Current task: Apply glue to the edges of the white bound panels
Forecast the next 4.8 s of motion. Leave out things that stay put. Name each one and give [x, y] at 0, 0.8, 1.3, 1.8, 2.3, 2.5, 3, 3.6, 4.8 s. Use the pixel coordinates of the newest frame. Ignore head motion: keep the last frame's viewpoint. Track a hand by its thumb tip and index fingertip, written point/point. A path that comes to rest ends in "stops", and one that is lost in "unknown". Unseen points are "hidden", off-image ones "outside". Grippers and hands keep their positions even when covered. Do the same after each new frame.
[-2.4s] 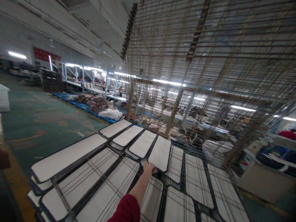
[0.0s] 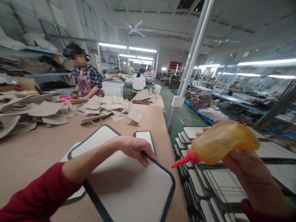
glue squeeze bottle with red nozzle: [203, 152] [200, 147] [201, 148] [208, 149] [208, 149] [206, 149] [198, 151] [193, 154] [192, 151]
white panel with dark binding: [123, 182] [123, 190] [123, 187] [117, 178] [118, 173] [117, 172] [113, 167] [110, 159] [113, 161]
left hand: [149, 172]/[157, 170] [146, 185]/[159, 182] [141, 180]/[155, 179] [139, 169]/[151, 167] [138, 158]/[146, 156] [137, 155]/[145, 154] [132, 150]/[140, 149] [128, 142]/[133, 143] [128, 132]/[131, 132]

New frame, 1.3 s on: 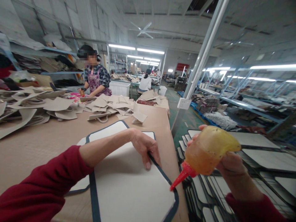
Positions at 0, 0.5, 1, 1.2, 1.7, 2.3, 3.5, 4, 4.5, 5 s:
glue squeeze bottle with red nozzle: [208, 151] [215, 152] [215, 153] [213, 152] [204, 154] [199, 157] [197, 154] [188, 150] [185, 151] [182, 154]
white panel with dark binding: [129, 182] [123, 173] [123, 169] [123, 167] [119, 163] [116, 154] [118, 157] [121, 157] [123, 158] [129, 155]
left hand: [146, 177]/[159, 177] [144, 166]/[155, 166] [143, 155]/[150, 155] [143, 152]/[150, 153] [138, 147]/[145, 147] [134, 139]/[138, 141] [134, 131]/[136, 131] [135, 129]/[135, 129] [137, 127]/[136, 126] [141, 123]/[139, 122]
right hand: [223, 155]/[204, 129] [225, 157]/[213, 132] [217, 157]/[217, 138] [215, 156]/[216, 138] [207, 158]/[208, 139] [198, 160]/[196, 144] [194, 158]/[210, 149] [188, 151]/[199, 143] [184, 153]/[193, 144] [180, 156]/[191, 143]

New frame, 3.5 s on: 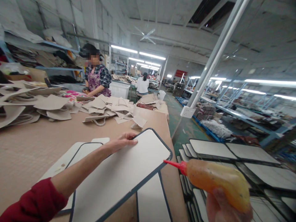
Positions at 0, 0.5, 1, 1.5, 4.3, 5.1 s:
glue squeeze bottle with red nozzle: [215, 179] [205, 173] [200, 173] [198, 179] [194, 190] [193, 175]
white panel with dark binding: [120, 176] [122, 175] [124, 176] [131, 172] [143, 142] [143, 130]
left hand: [140, 143]/[141, 142] [140, 141]/[139, 139] [143, 138]/[140, 136] [147, 134]/[144, 132] [134, 123]/[131, 123] [128, 124]/[129, 122]
right hand: [212, 184]/[230, 174] [206, 175]/[217, 165] [201, 177]/[209, 165] [199, 183]/[207, 163] [191, 194]/[209, 187] [200, 178]/[193, 171]

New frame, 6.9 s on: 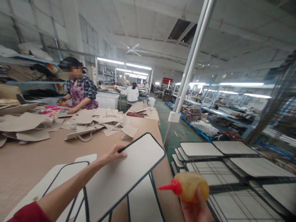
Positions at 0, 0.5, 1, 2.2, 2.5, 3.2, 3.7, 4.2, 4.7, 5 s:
glue squeeze bottle with red nozzle: [190, 186] [207, 167] [207, 169] [209, 176] [207, 176] [201, 179] [198, 183] [192, 187] [189, 193] [180, 200]
white panel with dark binding: [123, 176] [114, 185] [106, 189] [117, 187] [123, 186] [128, 183] [131, 179] [135, 173] [137, 168] [138, 163]
left hand: [129, 157]/[130, 154] [119, 165]/[123, 159] [114, 166]/[119, 159] [124, 165]/[126, 164] [128, 165]/[128, 163] [133, 161]/[133, 160] [134, 158]/[135, 157] [134, 154]/[134, 153] [137, 151]/[135, 150] [138, 148]/[135, 147]
right hand: [193, 190]/[183, 185] [212, 168]/[217, 159] [210, 173]/[213, 162] [211, 178]/[218, 171] [209, 178]/[216, 171] [201, 183]/[209, 176] [197, 188]/[207, 177] [192, 193]/[200, 179] [189, 199]/[195, 182] [180, 207]/[184, 189]

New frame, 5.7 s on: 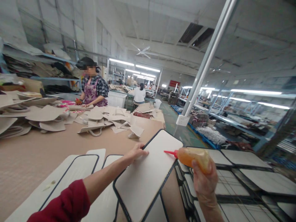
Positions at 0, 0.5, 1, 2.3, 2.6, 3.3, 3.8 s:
glue squeeze bottle with red nozzle: [193, 158] [175, 190] [176, 178] [191, 158] [197, 179] [200, 188] [201, 198]
white panel with dark binding: [147, 176] [150, 172] [152, 171] [151, 167] [147, 158] [148, 159] [147, 153]
left hand: [149, 154]/[149, 152] [146, 157]/[150, 154] [148, 158]/[153, 154] [146, 153]/[149, 148] [142, 150]/[142, 145] [145, 148]/[145, 144] [142, 146]/[142, 142]
right hand: [193, 159]/[203, 154] [180, 195]/[187, 179] [179, 180]/[186, 168] [191, 160]/[199, 155] [198, 181]/[200, 174] [201, 192]/[208, 181] [199, 201]/[208, 191]

